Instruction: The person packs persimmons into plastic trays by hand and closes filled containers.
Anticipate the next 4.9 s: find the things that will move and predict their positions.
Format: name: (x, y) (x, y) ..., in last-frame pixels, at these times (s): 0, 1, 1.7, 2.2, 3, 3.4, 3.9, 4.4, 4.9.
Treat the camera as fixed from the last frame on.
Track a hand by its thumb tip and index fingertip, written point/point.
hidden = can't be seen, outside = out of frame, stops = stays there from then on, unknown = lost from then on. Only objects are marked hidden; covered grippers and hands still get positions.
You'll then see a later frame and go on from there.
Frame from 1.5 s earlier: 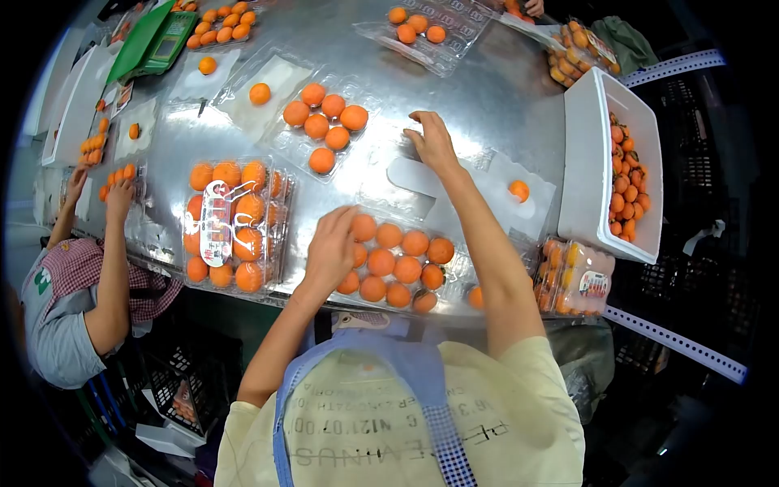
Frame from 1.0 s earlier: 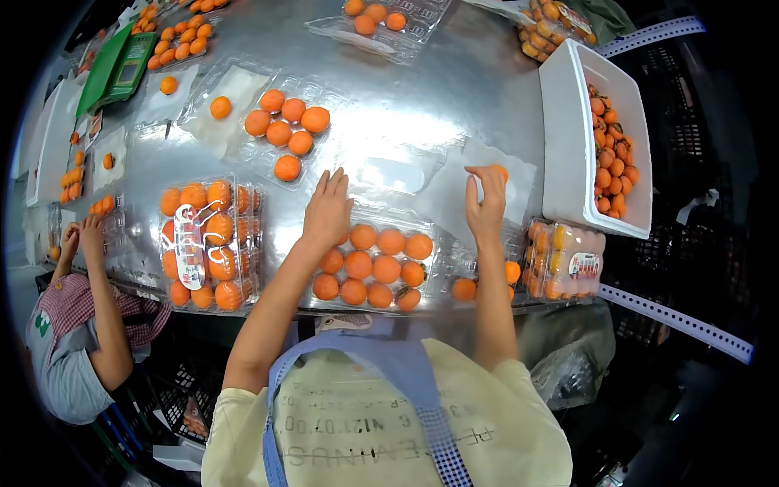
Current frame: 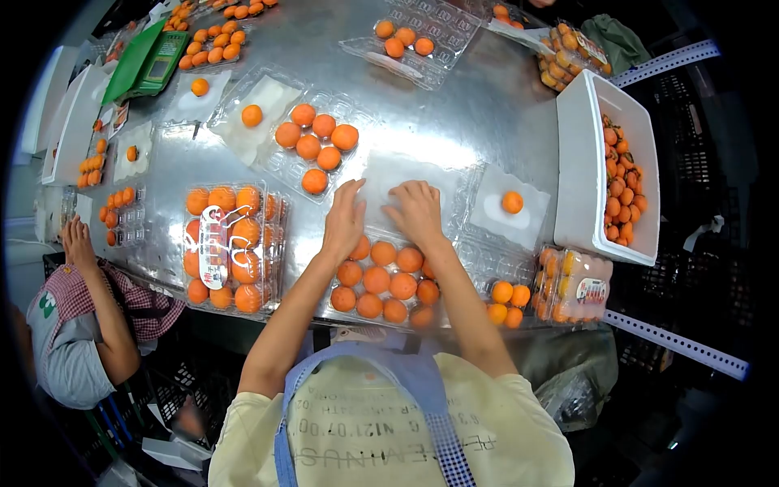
orange persimmon: (422, 318) (422, 318) (422, 318) (419, 317) (414, 211) (416, 204) stops
orange persimmon: (430, 268) (430, 268) (430, 268) (430, 268) (430, 268) (430, 268) (433, 266) (446, 260) (406, 286)
left hand: (361, 204)/(361, 184) (368, 212)/(367, 193) (368, 214)/(367, 194) (367, 215)/(367, 194) (366, 215)/(366, 193) (363, 220)/(362, 198) (348, 267)/(354, 250) (365, 284)/(368, 262) (410, 313)/(408, 266)
right hand: (390, 208)/(394, 195) (451, 264)/(455, 252) (430, 326)/(430, 312) (420, 331)/(421, 312) (414, 213)/(418, 204) (441, 213)/(445, 203) (442, 281)/(434, 256) (444, 273)/(448, 247) (419, 292)/(402, 273)

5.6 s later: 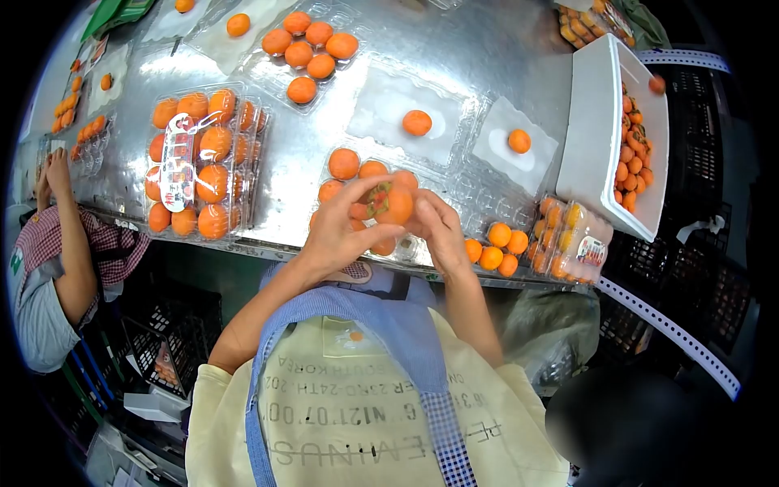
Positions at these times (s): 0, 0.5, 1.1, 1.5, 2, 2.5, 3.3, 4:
orange persimmon: (392, 203) (395, 203) (413, 203) (428, 198) hidden hidden hidden hidden
orange persimmon: (343, 164) (343, 164) (343, 164) (343, 164) (343, 164) (343, 164) (340, 163) (362, 197)
left hand: (396, 232)/(390, 177) (381, 200)/(382, 191) (372, 191)/(385, 193) (367, 197)/(377, 191) (305, 191)/(315, 182) (292, 199)/(298, 187) (311, 201)/(317, 190) (357, 226)/(349, 174)
right hand: (417, 202)/(400, 188) (382, 225)/(398, 179) (437, 185)/(400, 184) (461, 183)/(423, 185) (610, 150)/(598, 133) (346, 177)/(344, 151) (344, 174)/(346, 147) (378, 187)/(353, 183)

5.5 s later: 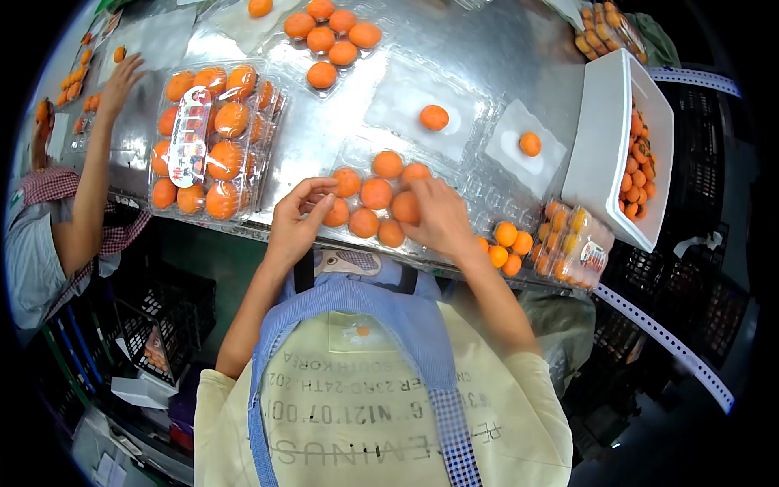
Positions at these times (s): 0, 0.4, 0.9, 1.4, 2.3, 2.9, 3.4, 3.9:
orange persimmon: (408, 207) (404, 222) (400, 212) (389, 206) (384, 202) (390, 200) (382, 208) (380, 220)
left hand: (333, 200)/(335, 184) (406, 249)/(414, 188) (397, 246)/(401, 184) (394, 236)/(386, 186) (379, 221)/(376, 176) (380, 221)/(376, 172) (365, 183)/(392, 203) (370, 182)/(390, 217)
right hand: (409, 219)/(412, 188) (419, 235)/(412, 188) (423, 204)/(396, 189) (411, 213)/(402, 191) (375, 223)/(390, 180) (379, 226)/(397, 177) (376, 226)/(381, 189) (382, 234)/(381, 199)

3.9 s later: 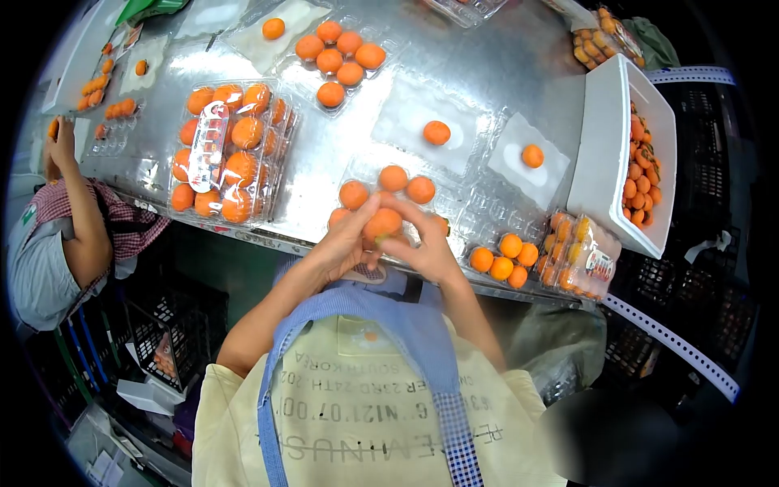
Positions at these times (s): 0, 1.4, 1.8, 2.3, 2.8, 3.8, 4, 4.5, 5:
orange persimmon: (369, 234) (369, 234) (369, 234) (369, 234) (368, 236) (378, 208) (379, 209) (378, 205) (388, 200)
left hand: (371, 190)/(392, 224) (321, 212)/(328, 229) (299, 201)/(302, 220) (310, 176)/(310, 196) (306, 175)/(309, 193) (380, 234)/(383, 183) (378, 237)/(380, 184) (376, 236)/(378, 171) (374, 226)/(370, 165)
right hand: (382, 237)/(382, 205) (488, 218)/(492, 203) (401, 255)/(404, 235) (375, 247)/(368, 224) (372, 243)/(366, 229) (385, 231)/(402, 184) (380, 223)/(394, 183) (385, 215)/(376, 182) (384, 215)/(393, 170)

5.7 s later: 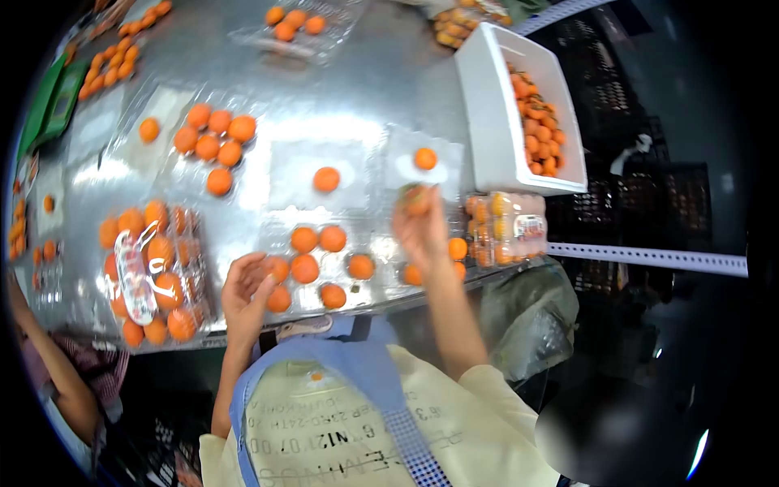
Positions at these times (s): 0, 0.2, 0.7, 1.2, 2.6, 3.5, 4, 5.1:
orange persimmon: (415, 201) (537, 156) hidden hidden hidden hidden hidden hidden
orange persimmon: (304, 268) (304, 268) (304, 268) (303, 270) (296, 274) (299, 274) (306, 281) (302, 286)
left hand: (273, 280)/(262, 256) (269, 282)/(262, 261) (241, 283)/(237, 269) (241, 290)/(239, 278) (299, 303)/(278, 258) (296, 297)/(282, 262) (284, 290)/(296, 267) (283, 287)/(292, 281)
right hand: (443, 187)/(415, 189) (542, 148)/(536, 150) (359, 232)/(359, 231) (306, 288)/(298, 259) (307, 277)/(296, 257) (293, 296)/(287, 255) (297, 311)/(286, 260) (301, 294)/(287, 273)

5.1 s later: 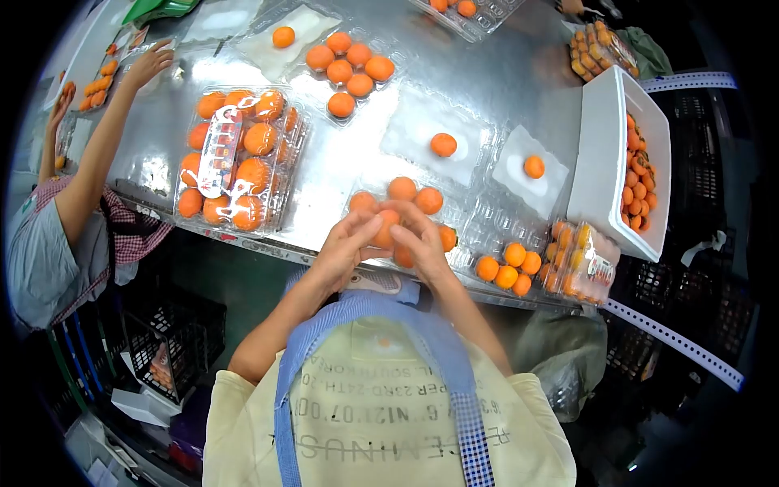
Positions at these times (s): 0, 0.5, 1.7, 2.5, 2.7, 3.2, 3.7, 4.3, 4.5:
orange persimmon: (387, 228) (438, 232) hidden hidden hidden hidden hidden hidden hidden
orange persimmon: (351, 233) (351, 233) (351, 233) (351, 233) (351, 233) (354, 239) (380, 224) (373, 222) (372, 222)
left hand: (374, 217)/(383, 218) (385, 241)/(398, 242) (406, 245)/(406, 235) (333, 236)/(336, 215) (335, 236)/(337, 217) (332, 227)/(334, 210) (377, 254)/(376, 198) (372, 245)/(366, 203) (372, 245)/(362, 202)
right hand: (391, 229)/(384, 206) (438, 238)/(432, 209) (640, 220)/(648, 214) (376, 254)/(376, 232) (353, 251)/(350, 227) (356, 250)/(353, 227) (392, 228)/(378, 208) (374, 240)/(380, 201) (370, 243)/(377, 200)

